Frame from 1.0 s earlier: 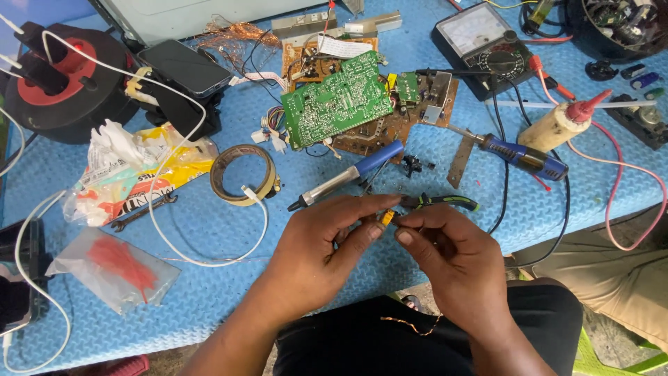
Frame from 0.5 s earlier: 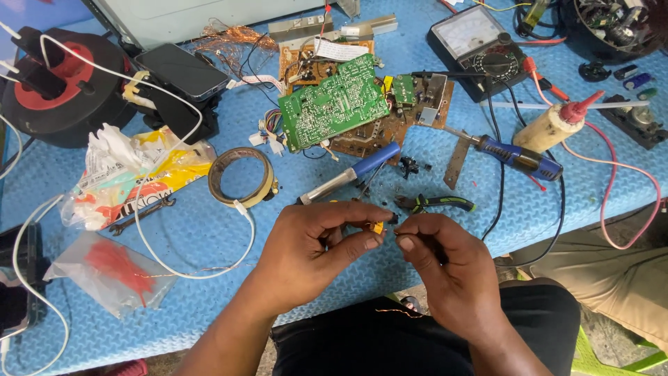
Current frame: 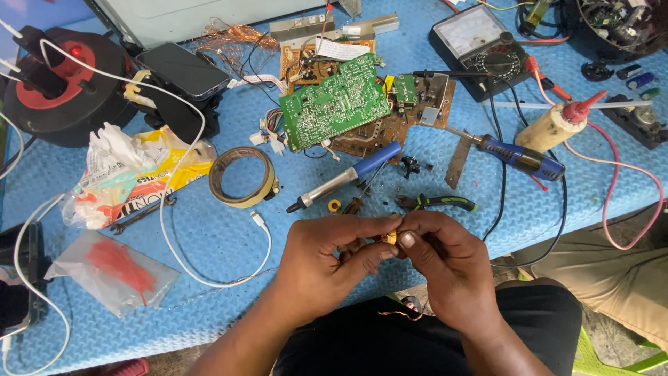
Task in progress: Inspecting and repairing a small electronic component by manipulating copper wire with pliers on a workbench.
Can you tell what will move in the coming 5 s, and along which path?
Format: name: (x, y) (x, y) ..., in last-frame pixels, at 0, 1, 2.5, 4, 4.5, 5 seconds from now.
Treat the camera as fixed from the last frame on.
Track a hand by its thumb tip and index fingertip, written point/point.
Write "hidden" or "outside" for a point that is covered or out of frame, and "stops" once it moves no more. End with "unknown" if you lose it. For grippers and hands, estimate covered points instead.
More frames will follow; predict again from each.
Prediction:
small yellow toroid coil with copper wire: (390, 238) (401, 222) (411, 228) (408, 241) (413, 236) (414, 244)
left hand: (389, 250)/(395, 220) (396, 235)/(391, 217) (398, 240)/(403, 212) (382, 243)/(379, 244) (389, 271)/(394, 256) (367, 277)/(377, 251)
right hand: (412, 243)/(400, 223) (423, 238)/(423, 217) (421, 241)/(411, 210) (407, 256)/(394, 228) (410, 249)/(403, 224) (409, 257)/(400, 233)

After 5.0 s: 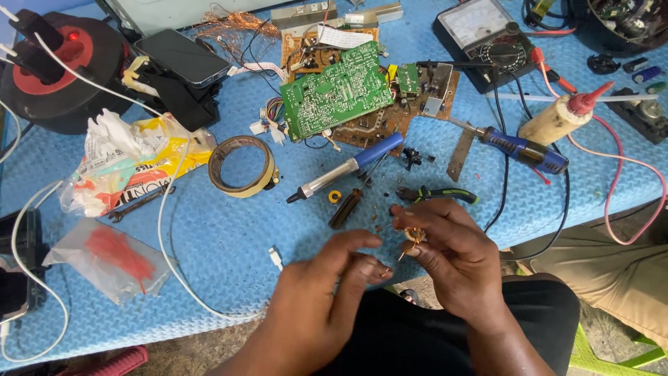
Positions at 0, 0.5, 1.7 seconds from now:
small yellow toroid coil with copper wire: (414, 234) (409, 249) (404, 230)
left hand: (367, 266)/(377, 240) (389, 247)/(392, 246) (403, 246)/(402, 216)
right hand: (410, 247)/(400, 223) (408, 275)/(405, 224) (438, 235)/(430, 221)

